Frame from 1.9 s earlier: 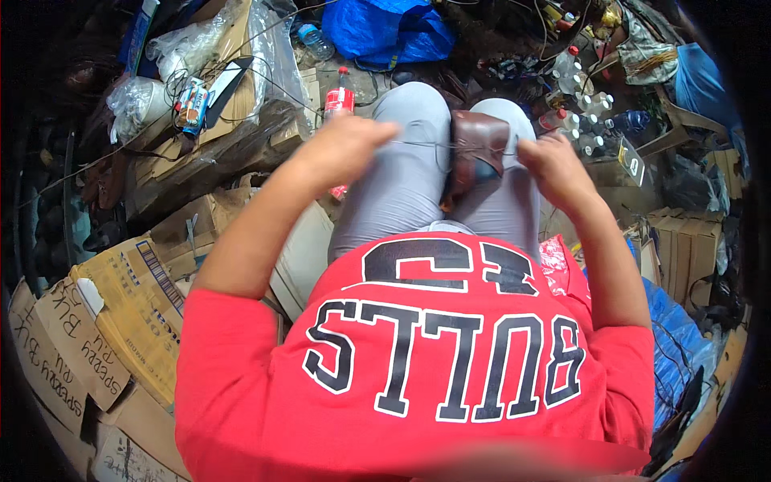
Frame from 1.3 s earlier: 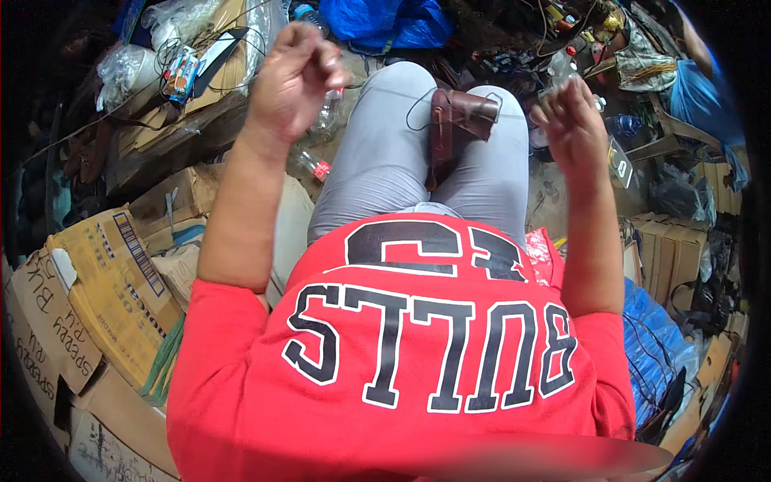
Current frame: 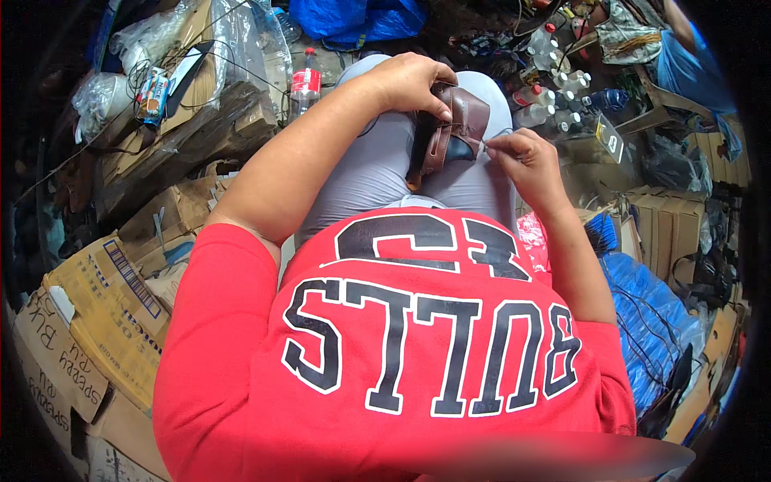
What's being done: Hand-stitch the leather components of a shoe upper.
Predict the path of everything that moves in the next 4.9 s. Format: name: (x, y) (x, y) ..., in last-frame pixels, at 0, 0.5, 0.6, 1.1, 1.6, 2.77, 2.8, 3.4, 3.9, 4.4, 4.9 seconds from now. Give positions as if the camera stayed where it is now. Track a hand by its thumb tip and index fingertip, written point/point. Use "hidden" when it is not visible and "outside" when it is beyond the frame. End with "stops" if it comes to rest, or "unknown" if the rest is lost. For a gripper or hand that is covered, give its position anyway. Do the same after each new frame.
brown leather shoe upper: (453, 128) (454, 126) (454, 125) (450, 125) (448, 124) (442, 122) stops
dark stitching thread: (367, 128) (367, 130) (367, 129) (369, 129) (366, 129) (378, 149) (378, 149) (474, 134) hidden hidden hidden
metal sewing needle: (475, 141) (476, 125) (478, 123) (473, 124) (469, 123) (454, 121) (454, 121) (453, 120) (449, 121) stops
metal sewing needle: hidden hidden hidden hidden hidden (414, 121) (415, 123) (436, 117) stops
left hand: (442, 118)/(451, 81) (440, 116)/(449, 81) (441, 117)/(450, 81) (441, 117)/(450, 82) (442, 116)/(446, 83) (402, 111)/(418, 98) (401, 112)/(416, 100) (417, 113)/(427, 108) (425, 121)/(437, 117) (405, 119)/(425, 114) (413, 112)/(431, 108)
right hand: (495, 151)/(492, 142) (493, 132)/(491, 125) (494, 131)/(492, 125) (487, 133)/(482, 124) (487, 132)/(483, 123) (481, 138)/(465, 123) (481, 139)/(464, 123) (487, 128)/(460, 118) (479, 133)/(457, 120) (475, 135)/(453, 122) (466, 130)/(453, 118)

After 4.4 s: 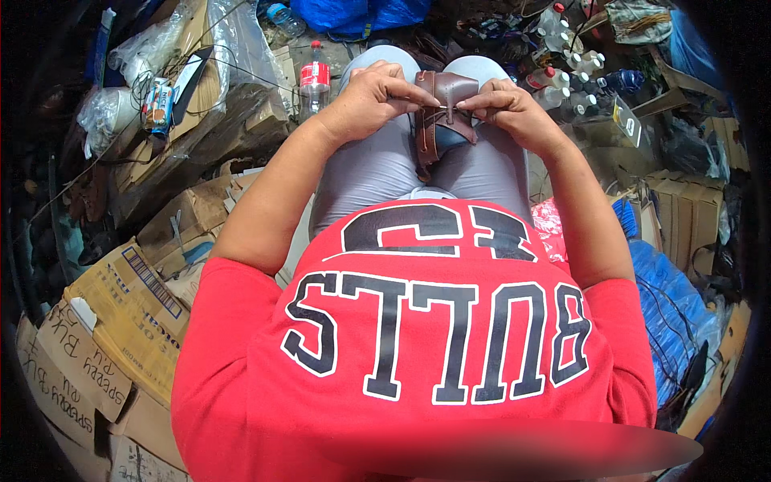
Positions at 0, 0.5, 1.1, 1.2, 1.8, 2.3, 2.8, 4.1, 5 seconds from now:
brown leather shoe upper: (445, 113) (447, 115) (443, 117) (444, 117) (443, 123) (439, 129) (439, 129) (457, 114) (454, 116)
dark stitching thread: hidden hidden hidden hidden hidden (396, 121) (387, 117) (489, 125) hidden
metal sewing needle: (454, 108) (457, 104) (437, 103) (438, 99) hidden hidden hidden hidden hidden
metal sewing needle: (441, 107) (444, 103) (457, 104) (455, 100) hidden hidden hidden (488, 123) (480, 108)
left hand: (413, 109)/(433, 104) (421, 102)/(438, 98) (426, 104)/(431, 93) (429, 101)/(433, 89) (426, 111)/(431, 104) (347, 128)/(362, 123) (326, 46)/(341, 44) (444, 104)/(455, 68) (443, 104)/(452, 68)
right hand: (487, 122)/(463, 110) (477, 118)/(462, 106) (458, 113)/(453, 100) (456, 107)/(454, 98) (474, 115)/(468, 110) (532, 130)/(527, 128) (584, 55)/(567, 59) (505, 137)/(502, 128) (499, 114)/(493, 107)

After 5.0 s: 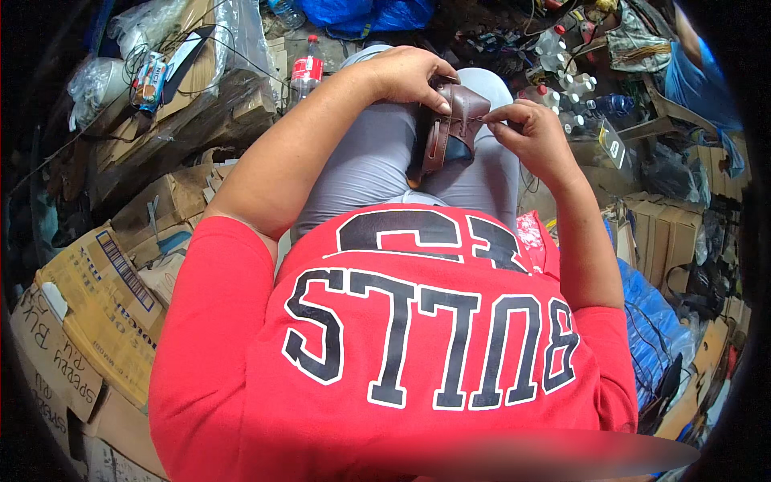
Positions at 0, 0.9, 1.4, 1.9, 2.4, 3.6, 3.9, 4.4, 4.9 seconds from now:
brown leather shoe upper: (454, 124) (450, 123) (449, 123) (452, 124) (445, 128) (444, 123) (441, 121) (439, 122) (445, 123)
dark stitching thread: hidden (404, 118) (342, 77) (345, 79) (353, 78) (401, 117) (420, 124) (454, 138) (488, 153)
metal sewing needle: hidden hidden (443, 113) (446, 112) (448, 112) (434, 108) (451, 116) (448, 110) (463, 109)
metal sewing needle: (476, 119) (463, 117) (462, 116) (461, 119) (457, 114) (452, 112) (431, 111) (432, 108) (423, 102)
left hand: (440, 111)/(451, 77) (403, 93)/(431, 80) (424, 110)/(431, 104) (428, 114)/(437, 114) (427, 104)/(439, 102) (411, 103)/(419, 95) (415, 112)/(419, 99) (427, 112)/(429, 102) (403, 106)/(398, 101)
right hand: (494, 127)/(489, 120) (478, 128)/(473, 117) (480, 123)/(469, 116) (482, 131)/(467, 118) (475, 127)/(460, 112) (473, 130)/(458, 113) (459, 128)/(452, 111) (451, 113)/(450, 111) (473, 113)/(482, 120)

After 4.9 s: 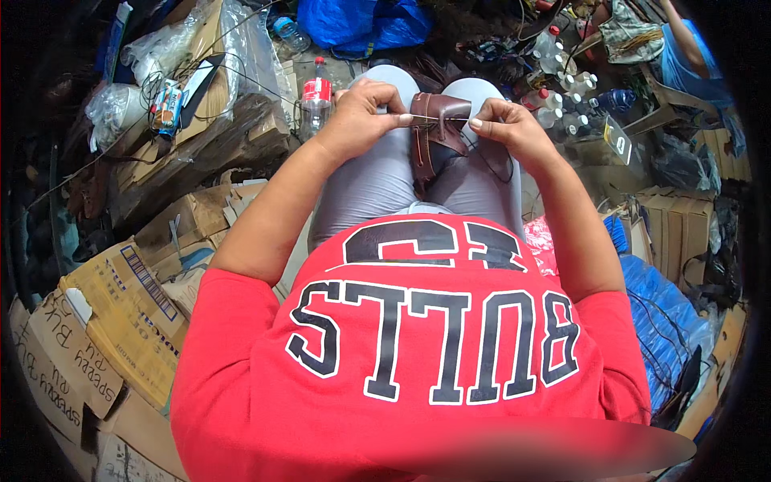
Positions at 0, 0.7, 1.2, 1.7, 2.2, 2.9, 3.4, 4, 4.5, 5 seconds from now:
brown leather shoe upper: (438, 133) (438, 133) (438, 133) (438, 133) (445, 159) (461, 148) (457, 146) (452, 143) stops
dark stitching thread: (488, 160) (396, 131) (401, 103) (376, 129) (342, 128) (391, 149) (391, 150) (387, 149) (390, 151) (369, 146)
metal sewing needle: (461, 119) hidden hidden hidden hidden (487, 143) (477, 142) (466, 138) stops
metal sewing needle: (423, 117) (373, 92) (320, 71) hidden hidden hidden hidden hidden hidden (443, 142)
left hand: (405, 122)/(400, 118) (348, 131)/(362, 128) (301, 40)/(311, 45) (347, 85)/(343, 67) (448, 149)/(458, 103) (450, 138)/(455, 100) unknown
right hand: (471, 123)/(480, 128) (504, 139)/(494, 134) (514, 57)/(500, 63) (524, 95)/(514, 85) (479, 145)/(486, 123) (498, 156)/(496, 148) (490, 149)/(488, 141) (479, 145)/(473, 137) (471, 144)/(472, 137) (489, 156)/(471, 144)

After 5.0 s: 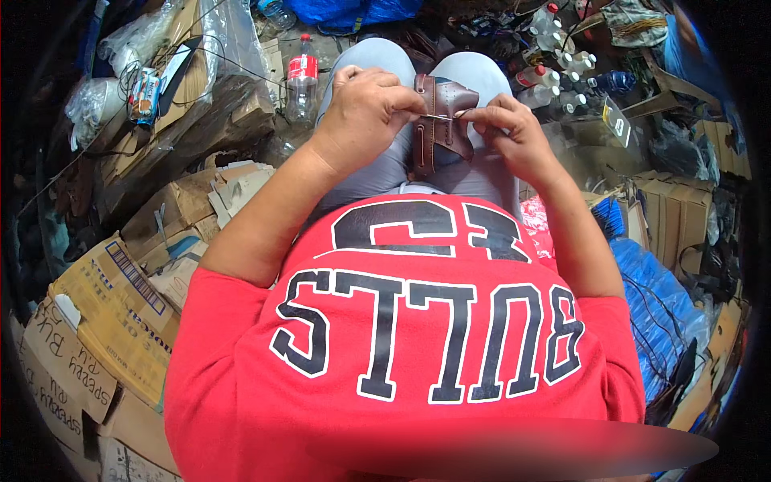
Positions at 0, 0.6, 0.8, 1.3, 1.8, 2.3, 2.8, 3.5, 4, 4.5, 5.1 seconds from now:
brown leather shoe upper: (443, 120) (444, 121) (445, 123) (443, 124) (438, 124) (438, 122) (423, 123) (423, 123) (439, 120) (453, 127) (452, 129)
dark stitching thread: (356, 122) (327, 118) (328, 117) (333, 115) (337, 113) (432, 115) (457, 121) (362, 103) (372, 107) (390, 117) (389, 120)
metal sewing needle: (457, 117) (456, 117) (456, 118) (456, 113) (436, 107) hidden hidden hidden hidden hidden hidden
metal sewing needle: (436, 117) (441, 118) (443, 118) (439, 114) (451, 107) hidden hidden hidden hidden hidden (477, 116)
left hand: (408, 112)/(427, 103) (418, 115)/(429, 115) (418, 117)/(431, 115) (407, 113)/(426, 106) (429, 110)/(431, 100) (411, 117)/(420, 109) (364, 126)/(371, 128) (237, 68)/(238, 79) (414, 103)/(435, 70) (445, 109)/(459, 78) (446, 109)/(460, 77)
right hand: (485, 133)/(467, 120) (488, 126)/(464, 116) (486, 128)/(464, 117) (471, 127)/(459, 108) (453, 110)/(454, 104) (474, 120)/(471, 116) (505, 124)/(500, 122) (623, 91)/(617, 86) (468, 100)/(459, 80) (512, 125)/(503, 108) (496, 123)/(492, 117)

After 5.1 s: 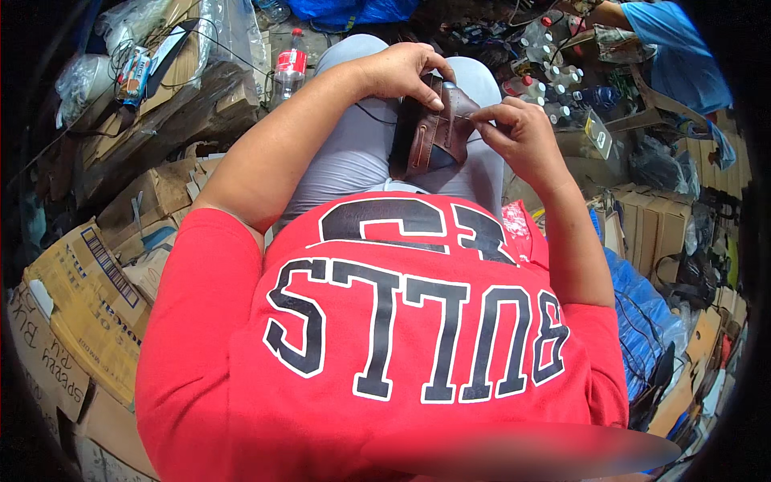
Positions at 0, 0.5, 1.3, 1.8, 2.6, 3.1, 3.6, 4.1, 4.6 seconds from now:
brown leather shoe upper: (438, 129) (437, 124) (430, 129) (428, 128) (428, 127) (425, 125) (427, 124) (417, 133) (420, 121)
dark stitching thread: (376, 117) (376, 117) hidden hidden hidden hidden (480, 138) (436, 107) (377, 73)
metal sewing needle: hidden hidden hidden (427, 117) (427, 116) (437, 114) (453, 114) hidden hidden
metal sewing needle: (464, 118) (457, 116) (450, 118) (446, 120) (442, 116) (419, 109) (420, 114) hidden hidden
left hand: (433, 110)/(448, 80) (432, 111)/(449, 83) (407, 91)/(428, 76) (399, 114)/(411, 112) (399, 115)/(417, 109) (416, 119)/(415, 107) (392, 108)/(406, 105) (384, 125)/(401, 124) (306, 28)/(312, 35)
right hand: (482, 126)/(479, 119) (478, 121)/(469, 114) (465, 144)/(453, 129) (486, 135)/(454, 120) (466, 132)/(445, 114) (439, 117)/(437, 106) (466, 118)/(469, 115) (455, 127)/(449, 126) (551, 54)/(537, 54)

